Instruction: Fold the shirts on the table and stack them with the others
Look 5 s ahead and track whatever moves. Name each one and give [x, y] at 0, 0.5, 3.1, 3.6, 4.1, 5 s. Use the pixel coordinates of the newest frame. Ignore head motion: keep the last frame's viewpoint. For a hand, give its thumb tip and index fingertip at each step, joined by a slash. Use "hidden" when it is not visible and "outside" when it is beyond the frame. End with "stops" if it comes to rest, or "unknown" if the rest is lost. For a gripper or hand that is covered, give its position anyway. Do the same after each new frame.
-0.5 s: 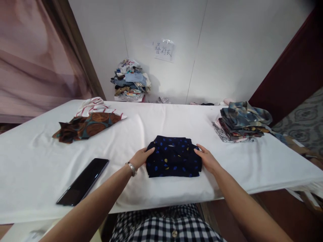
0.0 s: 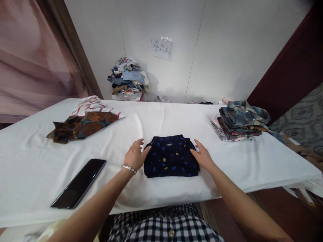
navy shirt with blue and yellow spots: [171, 157] [170, 157] [241, 107] [246, 111] stops
brown and teal patterned shirt: [82, 126] [82, 126] [82, 126] [82, 126] [82, 126] [134, 129]
left hand: [152, 148]/[147, 144] [167, 166]/[169, 168] unknown
right hand: [191, 150]/[193, 140] [188, 164]/[179, 164] [249, 110]/[249, 111] [219, 136]/[219, 134] [160, 156]/[157, 153] [173, 142]/[174, 135]

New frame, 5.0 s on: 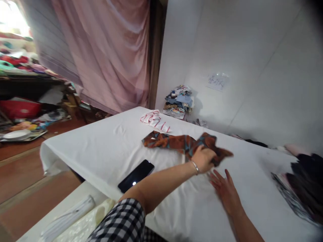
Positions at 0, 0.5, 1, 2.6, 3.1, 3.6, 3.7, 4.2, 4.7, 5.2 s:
brown and teal patterned shirt: [186, 146] [208, 171] [213, 182] [223, 180] [219, 133] [225, 147] [230, 165] [218, 180] [218, 181] [218, 177]
left hand: [206, 154]/[210, 148] [206, 171]/[207, 160] [199, 191]/[199, 192] [195, 173]/[190, 170] [188, 75]/[185, 73] [240, 65]/[237, 67] [243, 81]/[241, 81] [230, 159]/[229, 158] [197, 205]/[201, 198] [188, 186]/[188, 190]
right hand: [224, 178]/[223, 169] [241, 177]/[232, 172] unknown

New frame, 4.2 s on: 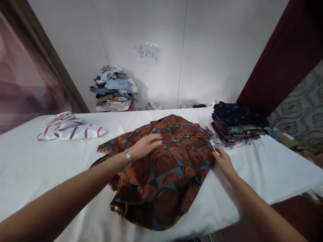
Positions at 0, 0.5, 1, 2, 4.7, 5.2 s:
brown and teal patterned shirt: [161, 165] [156, 170] [153, 168] [156, 172] [144, 153] [146, 151]
left hand: [161, 141]/[164, 139] [135, 216]/[140, 202] [123, 200]/[125, 204] [106, 201]/[120, 192] [105, 179]/[105, 165] unknown
right hand: [212, 152]/[210, 147] [188, 215]/[176, 205] [193, 197]/[185, 196] [220, 165]/[217, 165] [201, 166]/[202, 167] [176, 93]/[173, 96]

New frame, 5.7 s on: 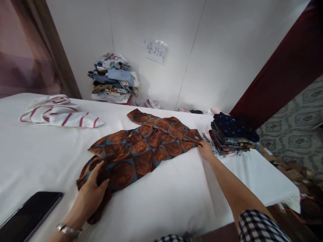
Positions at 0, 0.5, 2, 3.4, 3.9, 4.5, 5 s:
brown and teal patterned shirt: [146, 148] [149, 158] [153, 156] [152, 156] [148, 161] [151, 163] [155, 161]
left hand: [108, 175]/[103, 160] [94, 192]/[97, 172] [138, 154]/[140, 149] [126, 196]/[134, 198] [115, 200]/[121, 206] [113, 171]/[115, 171] [127, 140]/[127, 142]
right hand: [200, 145]/[197, 143] [217, 154]/[212, 154] [196, 150]/[193, 148] [203, 146]/[206, 143] [205, 151]/[206, 149] [207, 149]/[206, 144] [186, 159]/[183, 153]

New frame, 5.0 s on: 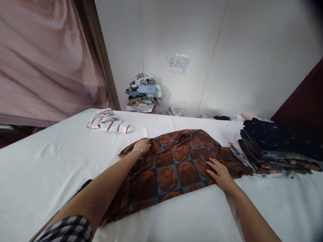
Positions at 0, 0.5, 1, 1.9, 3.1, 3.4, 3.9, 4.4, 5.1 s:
brown and teal patterned shirt: [174, 168] [170, 166] [169, 168] [162, 172] [164, 176] [164, 173] [168, 174] [164, 172] [165, 171]
left hand: [150, 145]/[150, 146] [160, 119]/[160, 121] [149, 139]/[148, 136] [132, 148]/[136, 148] [142, 154]/[151, 158] [144, 162]/[144, 160] [153, 154]/[154, 148] unknown
right hand: [208, 170]/[205, 163] [199, 158]/[203, 143] [193, 102]/[190, 107] [293, 94]/[272, 94] [169, 137]/[164, 124] [204, 148]/[199, 143] [204, 150]/[200, 150] [197, 144]/[196, 138] [215, 155]/[214, 149]

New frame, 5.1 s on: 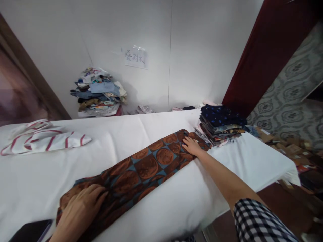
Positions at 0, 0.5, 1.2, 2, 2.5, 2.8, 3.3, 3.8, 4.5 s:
brown and teal patterned shirt: [139, 173] [153, 170] [167, 160] [175, 157] [155, 165] [141, 180] [159, 168] stops
left hand: [106, 192]/[108, 193] [78, 209]/[68, 206] [94, 206]/[94, 189] [136, 164]/[130, 164] [113, 178]/[107, 170] [95, 191]/[87, 184] [140, 170]/[136, 161] [140, 166]/[139, 167] [157, 152]/[155, 146]
right hand: [184, 142]/[183, 138] [141, 171]/[138, 159] [136, 183]/[133, 172] [170, 138]/[167, 136] [140, 178]/[136, 164] [128, 176]/[125, 167] [165, 161]/[164, 151] [173, 169]/[172, 159] unknown

